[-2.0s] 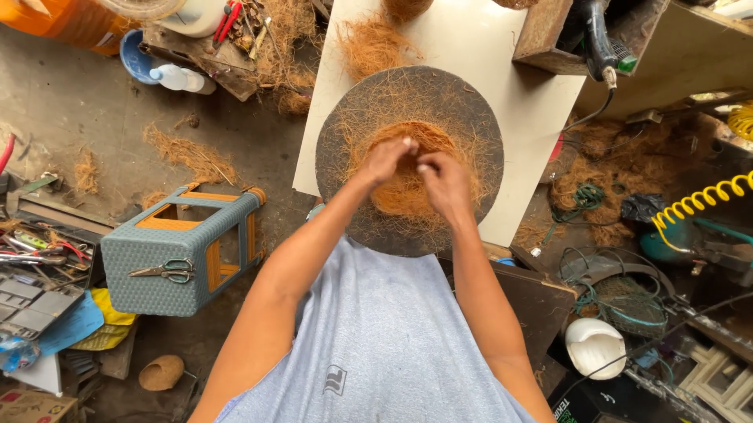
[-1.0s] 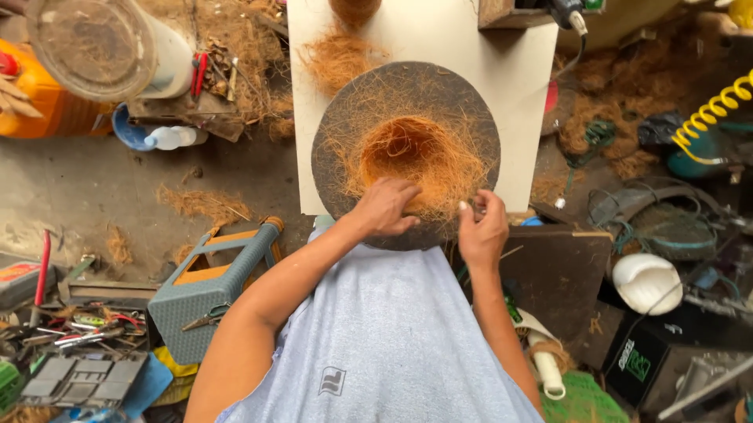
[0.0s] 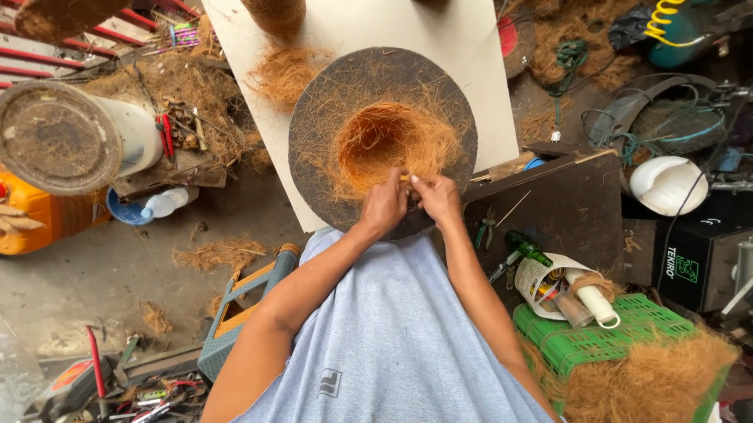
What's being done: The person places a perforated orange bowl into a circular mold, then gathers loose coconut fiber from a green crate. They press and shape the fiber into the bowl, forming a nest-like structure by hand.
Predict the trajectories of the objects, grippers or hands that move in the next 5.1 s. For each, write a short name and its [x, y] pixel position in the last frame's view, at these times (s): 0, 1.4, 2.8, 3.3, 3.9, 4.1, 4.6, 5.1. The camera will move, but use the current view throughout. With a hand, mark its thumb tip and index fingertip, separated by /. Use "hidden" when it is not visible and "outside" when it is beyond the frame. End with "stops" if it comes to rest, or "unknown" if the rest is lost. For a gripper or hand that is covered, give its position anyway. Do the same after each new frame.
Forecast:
orange bowl lined with coconut fiber: [386, 149] [388, 156] [389, 153] [390, 155] [389, 157] [387, 156] [386, 161] [401, 153]
left hand: [409, 196]/[411, 176] [420, 190]/[422, 185] [407, 176]/[411, 177] [413, 183]/[412, 160] [412, 204]/[425, 179] [410, 202]/[428, 176] [389, 145]/[399, 142] [381, 147]/[372, 151]
right hand: [413, 178]/[417, 186] [429, 181]/[431, 184] [433, 184]/[434, 186] [441, 181]/[444, 185] [429, 183]/[442, 182] [436, 158]/[454, 150] [412, 145]/[410, 138] [392, 151]/[395, 133]

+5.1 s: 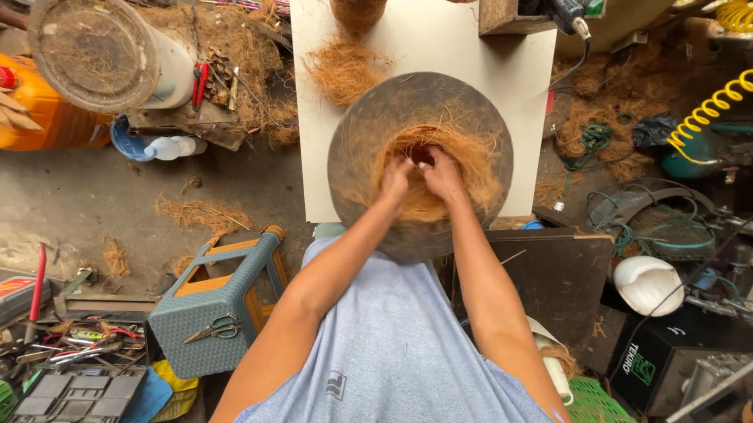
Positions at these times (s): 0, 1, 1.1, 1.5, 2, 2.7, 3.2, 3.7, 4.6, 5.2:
orange bowl lined with coconut fiber: [428, 172] [445, 173] [442, 173] [444, 177] [442, 172] [444, 175] stops
dark round turntable: [421, 166] [444, 170] stops
loose clump of coconut fiber: [345, 69] [345, 69] [345, 69] [345, 69] [345, 69] [345, 69] [345, 69] [338, 85] [329, 105] [361, 83]
left hand: [413, 159]/[401, 160] [427, 141]/[434, 122] [420, 134]/[424, 135] [431, 135]/[437, 131] [427, 142]/[441, 123] [416, 133]/[421, 133] [341, 84]/[325, 65] [329, 87]/[304, 72] [320, 93]/[311, 90] [354, 75]/[339, 82]
right hand: [421, 167]/[428, 151] [472, 146]/[485, 119] [477, 146]/[471, 134] [445, 143]/[449, 127] [459, 142]/[463, 131] [489, 156]/[490, 155] [524, 214]/[564, 195] [354, 149]/[362, 122] [347, 130]/[361, 117] [456, 250]/[464, 239]

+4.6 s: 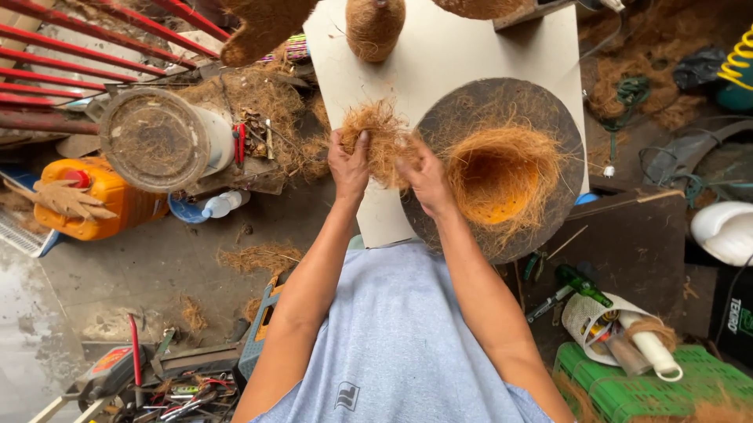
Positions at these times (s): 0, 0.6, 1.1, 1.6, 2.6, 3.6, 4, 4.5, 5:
loose clump of coconut fiber: [374, 139] [392, 108] [404, 115] stops
flat tuft of coconut fiber: hidden [520, 239] [515, 213] [499, 203] [485, 216] [491, 218] [488, 217] [490, 216] [501, 213]
left hand: [363, 130]/[353, 129] [385, 103]/[370, 111] [458, 181]/[441, 141] [473, 188]/[463, 162] [487, 205]/[480, 170] [484, 215]/[484, 181] [478, 211]/[483, 174] [491, 229]/[500, 194] [499, 218]/[504, 198]
right hand: [396, 158]/[404, 142] [529, 249]/[534, 236] [527, 226]/[534, 209] [510, 214]/[512, 207] [502, 201]/[500, 199] [517, 204]/[511, 208] [502, 212]/[506, 209] [503, 211]/[506, 212] [518, 206]/[519, 206]

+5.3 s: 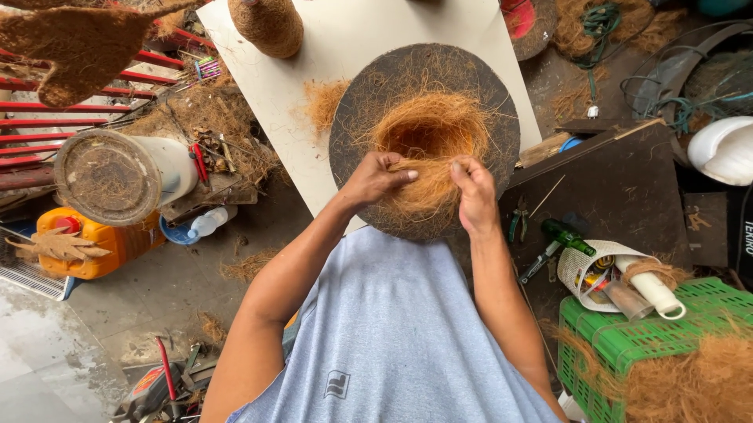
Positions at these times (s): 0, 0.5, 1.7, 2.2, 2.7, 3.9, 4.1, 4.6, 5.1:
flat tuft of coconut fiber: [426, 184] [424, 173] [443, 152] [402, 170] [402, 183] [414, 176] [410, 178] stops
left hand: [419, 181]/[412, 182] [396, 152]/[397, 155] [401, 153]/[407, 116] [391, 161]/[392, 160] [387, 178]/[403, 172] [445, 195]/[411, 176] [435, 198]/[395, 186] [419, 141]/[417, 135] [416, 171]/[421, 161]
right hand: [451, 168]/[449, 168] [442, 168]/[446, 157] [458, 182]/[459, 162] [420, 195]/[409, 179] [416, 199]/[403, 183] [424, 151]/[413, 140] [417, 130]/[411, 120] [407, 173]/[403, 165] [391, 210]/[398, 185]

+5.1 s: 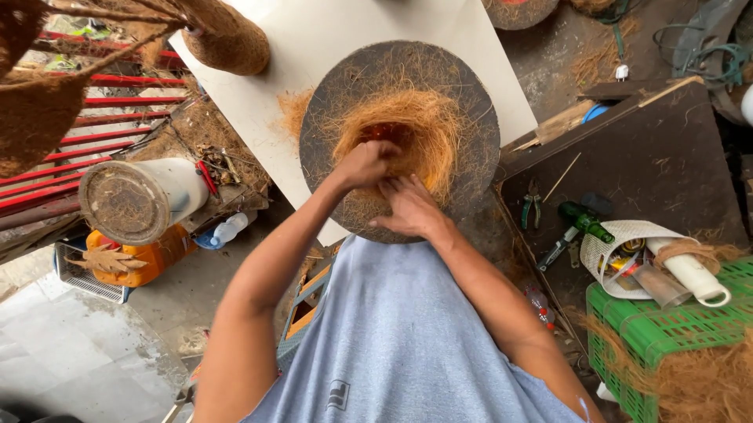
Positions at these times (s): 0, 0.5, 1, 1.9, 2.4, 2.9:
orange bowl lined with coconut fiber: [398, 141] [398, 146] [396, 146] [399, 147] [401, 147] [385, 150]
left hand: [394, 173]/[401, 162] [358, 186]/[360, 186] [355, 189]/[358, 187] [379, 182]/[366, 178] [395, 179]/[386, 172] [286, 122]/[271, 103]
right hand: [369, 217]/[378, 189] [387, 181]/[383, 176] [377, 165]/[378, 164] [372, 198]/[388, 185] [404, 176]/[398, 162] [415, 172]/[412, 151]

